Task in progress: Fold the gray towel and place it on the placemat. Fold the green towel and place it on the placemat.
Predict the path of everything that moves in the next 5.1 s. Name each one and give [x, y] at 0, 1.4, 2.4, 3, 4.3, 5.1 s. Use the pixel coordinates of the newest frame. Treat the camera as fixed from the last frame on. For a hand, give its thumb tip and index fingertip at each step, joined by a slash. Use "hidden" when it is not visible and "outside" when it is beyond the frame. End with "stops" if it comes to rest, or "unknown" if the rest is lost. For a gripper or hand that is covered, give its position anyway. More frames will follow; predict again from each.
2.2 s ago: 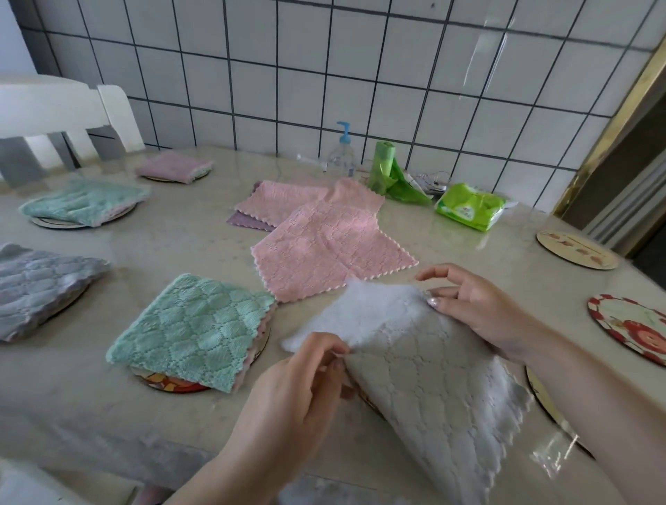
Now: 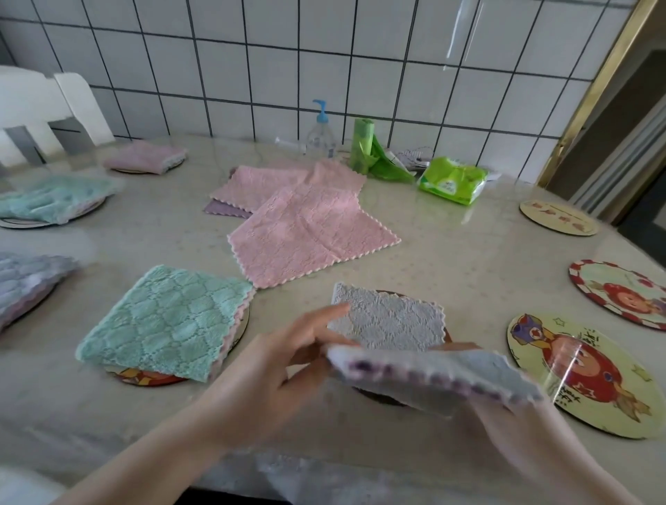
gray towel with purple backing: [406, 349] [390, 342] [386, 340] [394, 339] [395, 351] [395, 351]
green and pink towel: [309, 234] [309, 234] [309, 234] [309, 234] [314, 185] [422, 143]
left hand: [337, 359]/[353, 310] [373, 316]/[381, 280] [349, 341]/[350, 299] [357, 335]/[361, 291] [309, 255]/[297, 241] [353, 93]/[355, 96]
right hand: [436, 424]/[443, 376] [405, 311]/[398, 268] [424, 362]/[419, 324] [431, 353]/[432, 313] [386, 201]/[370, 196] [532, 144]/[522, 142]

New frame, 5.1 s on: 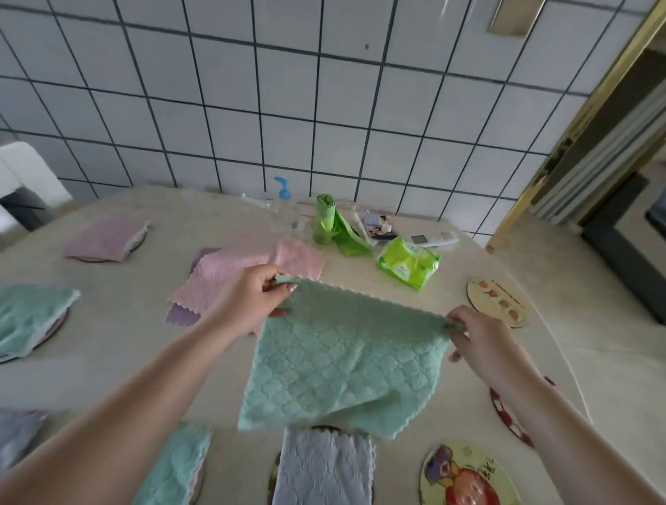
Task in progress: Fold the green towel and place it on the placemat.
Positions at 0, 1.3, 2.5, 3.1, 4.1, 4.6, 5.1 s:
green and pink towel: [349, 354] [433, 368] [426, 348] [418, 351] [418, 357] [410, 368] [424, 373]
left hand: [292, 286]/[294, 285] [354, 365]/[356, 373] [367, 325]/[355, 313] [391, 369]/[375, 342] [413, 392]/[418, 387] [369, 366]/[374, 362] [376, 413]/[396, 384]
right hand: [450, 329]/[443, 326] [494, 370]/[495, 378] [459, 328]/[455, 316] [436, 367]/[434, 344] [416, 331]/[407, 332] [428, 366]/[427, 360] [453, 398]/[439, 398]

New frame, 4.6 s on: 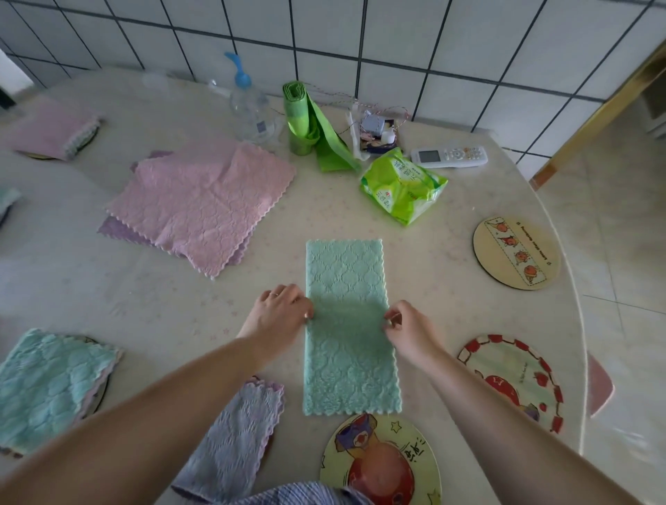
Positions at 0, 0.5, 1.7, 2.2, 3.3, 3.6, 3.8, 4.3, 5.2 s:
green and pink towel: [349, 325] [354, 331] [352, 350] [355, 341] [355, 343] [352, 344] [353, 344] [383, 425] [382, 475]
left hand: [305, 312]/[315, 308] [295, 367]/[328, 340] [317, 352]/[309, 365] [323, 328]/[305, 346] [345, 360]/[339, 309] [310, 343]/[302, 308] [320, 340]/[304, 316] [337, 424]/[331, 414] [345, 493]/[355, 440]
right hand: [381, 323]/[382, 316] [388, 371]/[370, 367] [385, 376]/[396, 397] [389, 352]/[396, 374] [373, 360]/[384, 318] [385, 357]/[404, 327] [385, 348]/[402, 331] [420, 448]/[422, 433] [420, 504]/[431, 460]

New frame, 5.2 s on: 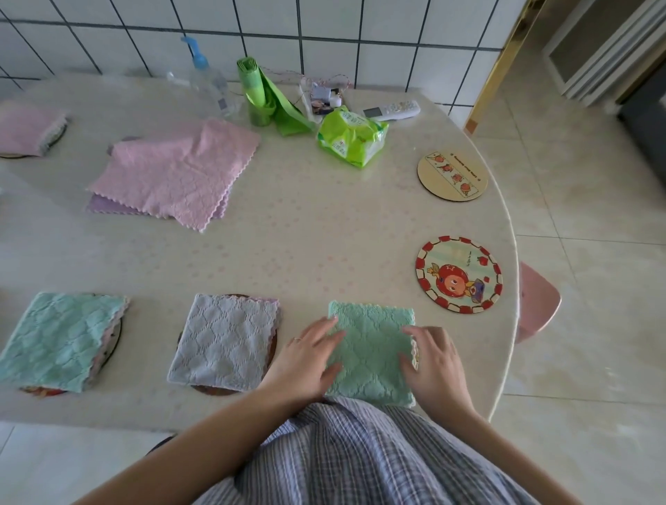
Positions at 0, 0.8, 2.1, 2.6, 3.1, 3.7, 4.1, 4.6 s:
green and pink towel: [370, 352] [365, 323] stops
green and pink towel: [179, 172] [179, 172] [170, 148] [191, 151] [259, 208] [310, 173] [319, 254] [318, 259]
left hand: [341, 356]/[343, 322] [187, 263]/[195, 260] [147, 193]/[139, 172] [79, 151]/[93, 144] [128, 143]/[123, 132] [182, 165]/[183, 167] [236, 239]/[238, 239] [243, 222]/[242, 229]
right hand: [401, 353]/[404, 323] [242, 274]/[245, 254] [190, 190]/[190, 160] [244, 158]/[238, 117] [338, 131]/[336, 112] [412, 166]/[403, 156] [395, 230]/[392, 229] [377, 211]/[375, 212]

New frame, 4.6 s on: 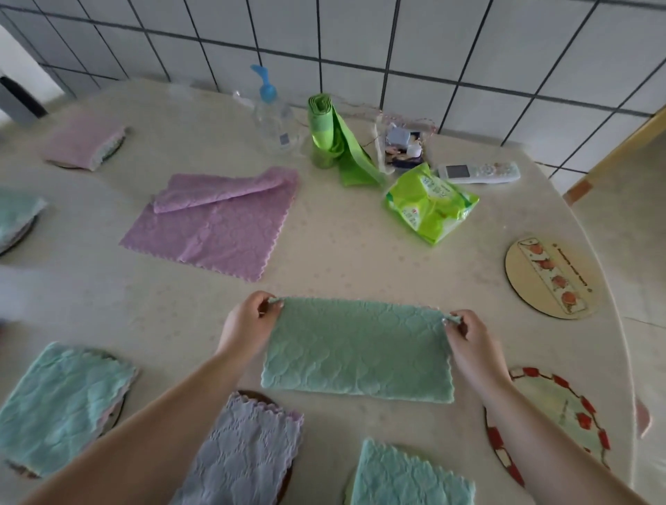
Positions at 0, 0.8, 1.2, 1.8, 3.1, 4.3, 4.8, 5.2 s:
green and pink towel: [359, 349] [358, 345] [360, 346] [352, 348] [353, 323] [366, 325] [364, 319] [365, 317]
left hand: [280, 298]/[277, 304] [353, 359]/[354, 329] [321, 357]/[312, 316] [350, 387]/[358, 377] [312, 341]/[336, 311] [334, 317]/[324, 332] [334, 302]/[324, 319] [333, 301]/[329, 319]
right hand: [447, 319]/[443, 317] [358, 351]/[361, 321] [394, 365]/[407, 329] [356, 302]/[353, 291] [376, 354]/[369, 319] [389, 336]/[388, 339] [394, 311]/[405, 294] [406, 299]/[406, 305]

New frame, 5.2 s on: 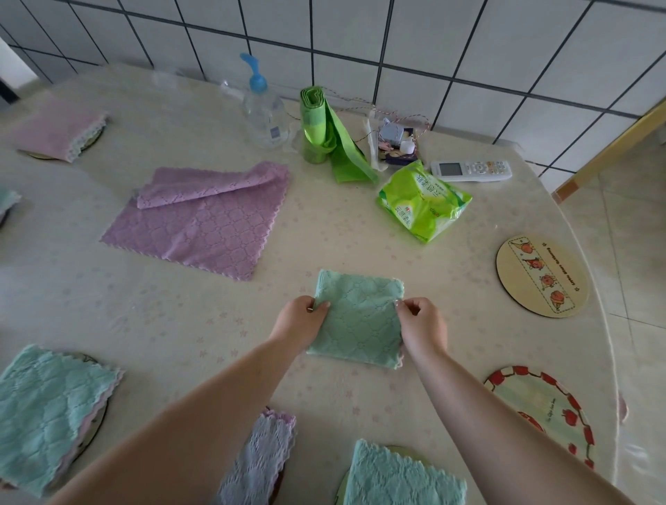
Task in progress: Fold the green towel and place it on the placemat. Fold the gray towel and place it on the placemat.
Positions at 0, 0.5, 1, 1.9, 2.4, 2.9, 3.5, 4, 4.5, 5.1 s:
green and pink towel: [358, 318] [356, 315] [361, 318] [411, 373] [503, 432] [510, 413] [505, 409] [539, 407] stops
left hand: [325, 301]/[321, 318] [338, 315]/[341, 289] [352, 318]/[337, 278] [379, 375]/[376, 369] [486, 443]/[494, 424] [500, 430]/[502, 398] [506, 457]/[508, 394] [335, 390]/[343, 384] [161, 332]/[175, 321] [178, 285]/[180, 257]
right hand: [399, 298]/[399, 305] [373, 314]/[371, 290] [376, 325]/[391, 292] [472, 391]/[476, 387] [584, 473]/[583, 443] [601, 457]/[603, 422] [545, 459]/[554, 412] [430, 428]/[424, 401] [222, 348]/[228, 320] [215, 308]/[233, 272]

